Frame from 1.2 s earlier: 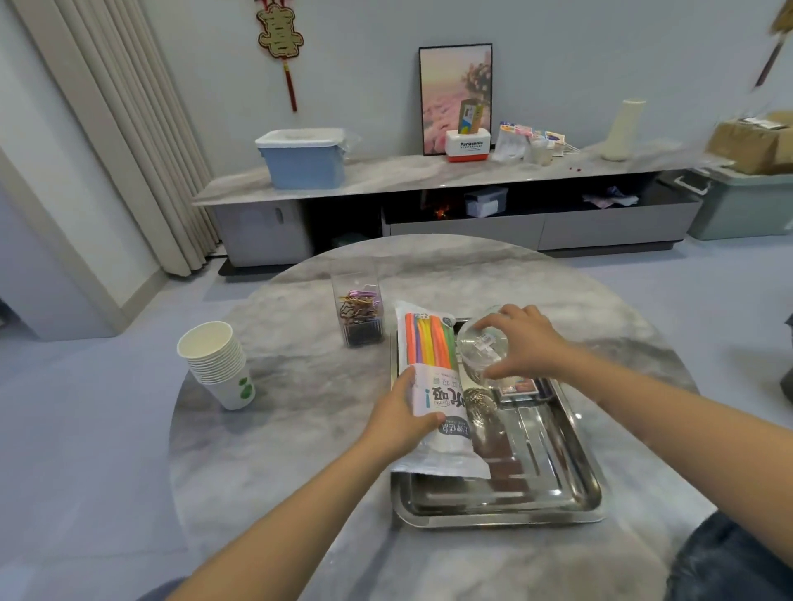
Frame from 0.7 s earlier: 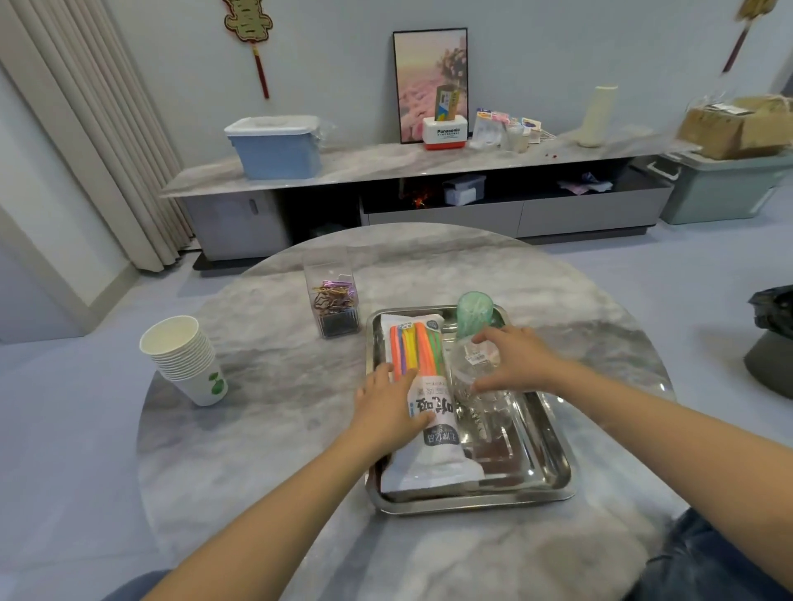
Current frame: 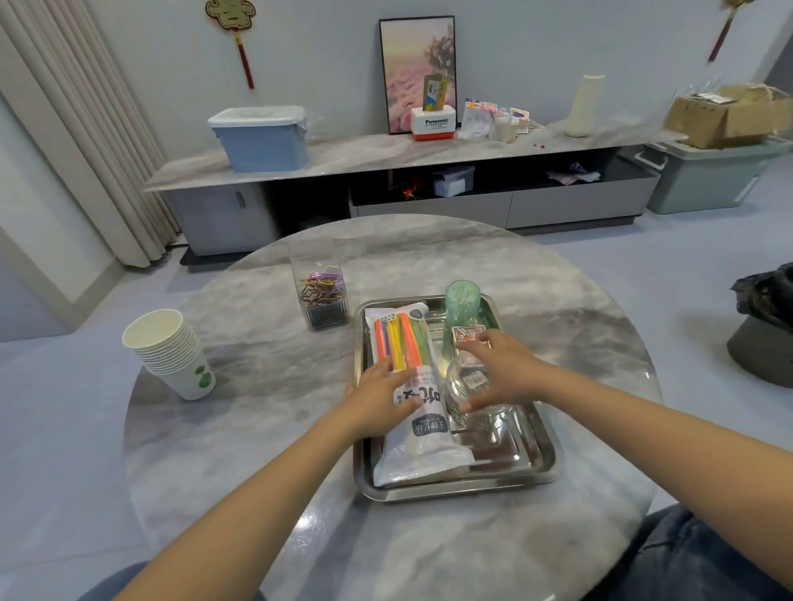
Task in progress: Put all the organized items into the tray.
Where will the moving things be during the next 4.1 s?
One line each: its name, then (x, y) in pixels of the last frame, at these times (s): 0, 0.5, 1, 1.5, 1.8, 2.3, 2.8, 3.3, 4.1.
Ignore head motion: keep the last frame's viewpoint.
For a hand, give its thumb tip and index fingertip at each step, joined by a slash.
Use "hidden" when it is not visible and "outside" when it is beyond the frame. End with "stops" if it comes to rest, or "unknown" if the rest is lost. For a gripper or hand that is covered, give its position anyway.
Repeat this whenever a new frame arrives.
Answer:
clear plastic cup: (472, 387) (481, 399) (481, 399) (489, 368) (546, 363) (560, 368) (523, 327) (422, 297) (433, 325)
clear ribbed container of hair ties: (321, 288) (317, 268) (317, 278) (378, 304) (473, 359) (494, 387) (494, 400) stops
left hand: (422, 397)/(415, 363) (351, 307)/(346, 284) (318, 317)/(324, 312) (376, 341)/(382, 335) (469, 405)/(476, 396) (506, 433)/(507, 427) (541, 362)/(514, 291) (446, 309)/(405, 255) (410, 315)/(382, 276)
right hand: (457, 411)/(454, 338) (417, 373)/(419, 327) (420, 369)/(421, 332) (471, 390)/(463, 330) (533, 384)/(521, 314) (549, 389)/(532, 314) (517, 349)/(518, 273) (446, 273)/(446, 255) (417, 289)/(416, 288)

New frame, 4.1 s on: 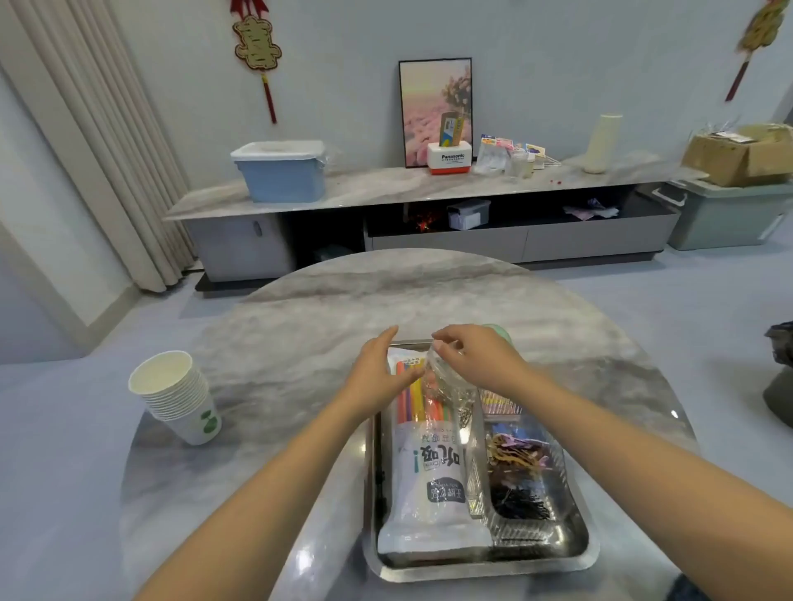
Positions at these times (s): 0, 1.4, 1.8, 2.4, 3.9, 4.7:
pack of colorful straws: (430, 456) (430, 456) (430, 456) (430, 456) (430, 456) (405, 327)
clear plastic cup: (449, 372) (463, 358) (463, 358) (463, 358) (463, 358) (445, 269)
clear ribbed container of hair ties: (520, 465) (520, 465) (520, 465) (520, 465) (520, 465) (467, 313)
stack of white paper cups: (177, 398) (349, 366) (435, 378) (424, 424) (447, 452) (424, 307)
stainless steel tray: (477, 461) (477, 461) (477, 461) (477, 461) (473, 462) (440, 325)
left hand: (426, 365)/(397, 321) (322, 428)/(331, 405) (440, 425)/(430, 377) (408, 464)/(414, 408) (445, 446)/(415, 416) (428, 296)/(393, 300)
right hand: (435, 339)/(433, 336) (376, 340)/(365, 360) (457, 346)/(445, 371) (429, 424)/(428, 392) (541, 433)/(527, 440) (488, 295)/(482, 317)

